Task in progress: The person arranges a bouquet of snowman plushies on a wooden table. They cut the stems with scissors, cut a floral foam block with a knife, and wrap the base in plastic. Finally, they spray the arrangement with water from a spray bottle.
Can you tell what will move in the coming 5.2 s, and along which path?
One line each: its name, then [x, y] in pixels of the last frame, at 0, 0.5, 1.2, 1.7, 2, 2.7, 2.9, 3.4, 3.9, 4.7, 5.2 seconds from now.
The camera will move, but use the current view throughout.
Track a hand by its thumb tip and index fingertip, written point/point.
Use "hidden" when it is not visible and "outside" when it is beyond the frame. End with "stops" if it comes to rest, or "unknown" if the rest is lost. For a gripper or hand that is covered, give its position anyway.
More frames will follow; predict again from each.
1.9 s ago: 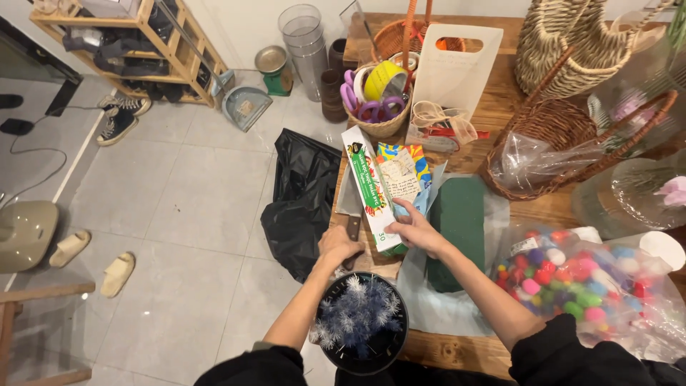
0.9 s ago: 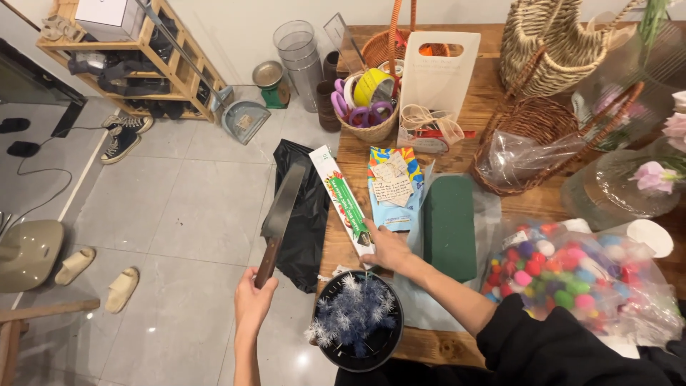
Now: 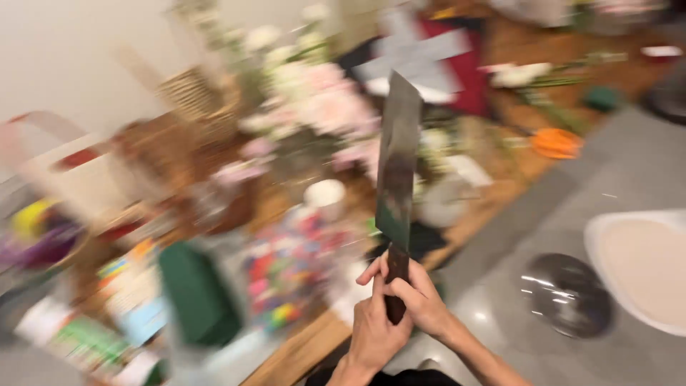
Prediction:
cleaver knife with wooden handle: [398, 193] outside outside [640, 62] [656, 56] [664, 53] [660, 57] [644, 71] [650, 54] [641, 69] [663, 55]
left hand: [412, 307]/[382, 263] [644, 272]/[632, 265] [639, 126]/[632, 125] [595, 99]/[593, 108] [629, 81]/[623, 85] [595, 63]/[588, 68] [594, 71]/[586, 76] [586, 83]/[579, 88] [606, 100]/[596, 86] [615, 100]/[597, 92] [613, 95]/[594, 93]
right hand: [386, 289]/[389, 284] outside outside [649, 98]/[667, 96] [658, 96]/[677, 95] [662, 95]/[678, 95] [659, 99]/[676, 99] [646, 111]/[664, 109] [655, 97]/[673, 96] [648, 110]/[663, 109] [650, 86]/[650, 94]

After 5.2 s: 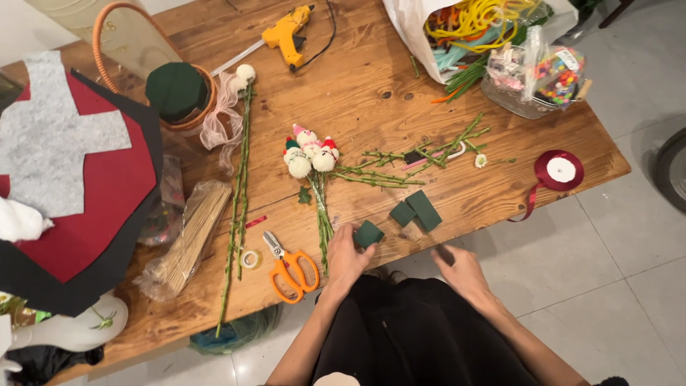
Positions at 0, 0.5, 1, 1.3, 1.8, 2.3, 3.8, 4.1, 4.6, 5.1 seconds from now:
cleaver knife with wooden handle: [427, 233] [512, 207] [527, 194] [523, 170] [527, 180] hidden hidden hidden hidden hidden
small green floral foam block: [368, 234] [369, 224] [369, 224] [374, 225] [381, 225] outside outside outside hidden hidden
oblong green floral foam piece: [423, 210] [423, 210] [425, 214] [415, 202] [435, 171] [567, 150] hidden hidden hidden hidden
small green floral foam cube: [402, 213] hidden hidden hidden [420, 179] [511, 186] hidden hidden hidden hidden
left hand: [376, 248]/[360, 233] [405, 234]/[430, 198] [406, 229]/[428, 206] [409, 225]/[416, 192] [423, 193]/[426, 155] [580, 227]/[612, 196] outside outside outside outside
right hand: [437, 250]/[440, 258] [502, 255]/[517, 253] [510, 228]/[524, 231] [490, 204]/[513, 191] [384, 240]/[386, 207] outside outside outside outside outside

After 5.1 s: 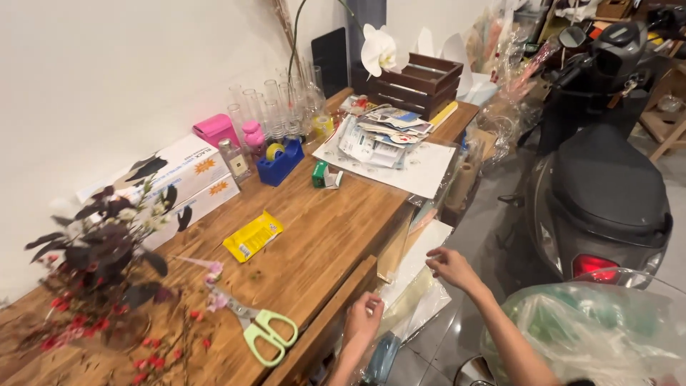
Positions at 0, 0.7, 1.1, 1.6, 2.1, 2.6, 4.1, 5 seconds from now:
wooden drawer: [434, 198] [436, 210] [430, 201] [464, 195] [463, 201] [463, 201] [463, 201] [448, 192]
clear plastic bag: hidden hidden hidden hidden hidden [461, 171] [500, 146] [399, 234]
left hand: [381, 305]/[381, 305] [359, 301]/[354, 303] [425, 255]/[421, 257] [464, 246]/[461, 241] [466, 241]/[463, 240] [464, 242]/[462, 238] [470, 233]/[461, 225] [387, 222]/[385, 218]
right hand: [426, 260]/[427, 258] [418, 197]/[424, 184] [417, 201]/[417, 191] [484, 220]/[483, 229] [487, 148]/[484, 153] [443, 197]/[441, 179] [528, 118]/[520, 128] [438, 239]/[440, 247]

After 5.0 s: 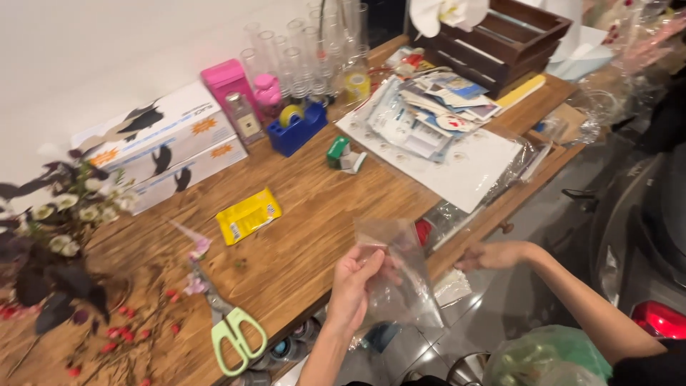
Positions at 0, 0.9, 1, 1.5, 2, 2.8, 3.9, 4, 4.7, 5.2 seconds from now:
clear plastic bag: [397, 273] outside outside outside outside outside outside outside outside outside
left hand: [385, 254]/[385, 246] outside outside outside outside outside outside outside outside outside
right hand: [456, 266]/[458, 271] outside outside outside outside outside outside outside outside outside

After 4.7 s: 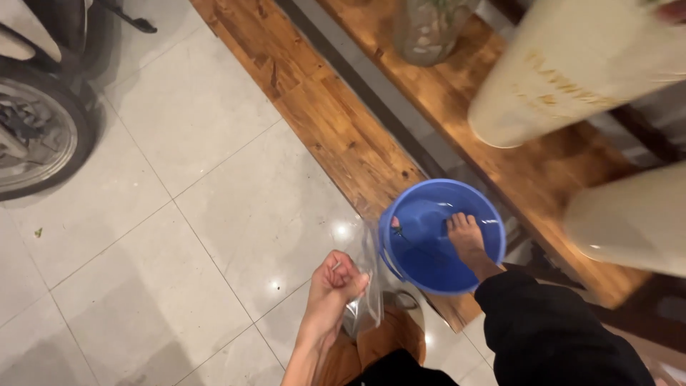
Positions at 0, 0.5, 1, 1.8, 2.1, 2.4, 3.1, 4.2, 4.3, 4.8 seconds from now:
small green floral foam block: [447, 224] [442, 223] [441, 224] [462, 243] [459, 241] [342, 272] outside outside outside outside
clear plastic bag: [368, 284] [332, 295] [348, 292] [384, 278] [383, 351] [292, 362] outside outside stops
left hand: [369, 275]/[353, 274] [328, 285]/[314, 287] [364, 284]/[348, 283] [400, 316]/[376, 306] [375, 368]/[352, 342] outside outside outside outside outside
right hand: [454, 228]/[450, 219] [447, 228]/[444, 219] [446, 227]/[438, 215] [445, 249]/[468, 230] [443, 247]/[467, 228] [329, 280]/[345, 245] outside outside outside outside

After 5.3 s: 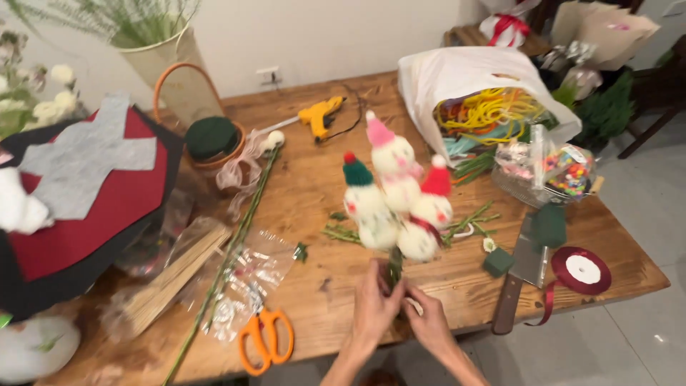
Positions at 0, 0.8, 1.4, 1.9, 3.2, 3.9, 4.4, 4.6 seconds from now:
small green floral foam block: [369, 300] [363, 339] stops
snowman plushie bouquet: [397, 209] [403, 210] [385, 182] [392, 193] [397, 195] [394, 199] [388, 187] [380, 196]
left hand: [402, 280]/[390, 278] [396, 305]/[386, 297] [384, 269]/[373, 265] [381, 273]/[375, 271] [379, 270]/[375, 269] [377, 272]/[374, 273] [379, 272]/[374, 268] [380, 281]/[370, 270]
right hand: [402, 300]/[398, 284] [383, 300]/[387, 285] [366, 277]/[364, 260] [371, 277]/[367, 266] [370, 278]/[369, 271] [372, 278]/[371, 272] [364, 289]/[372, 260] [367, 295]/[373, 265]

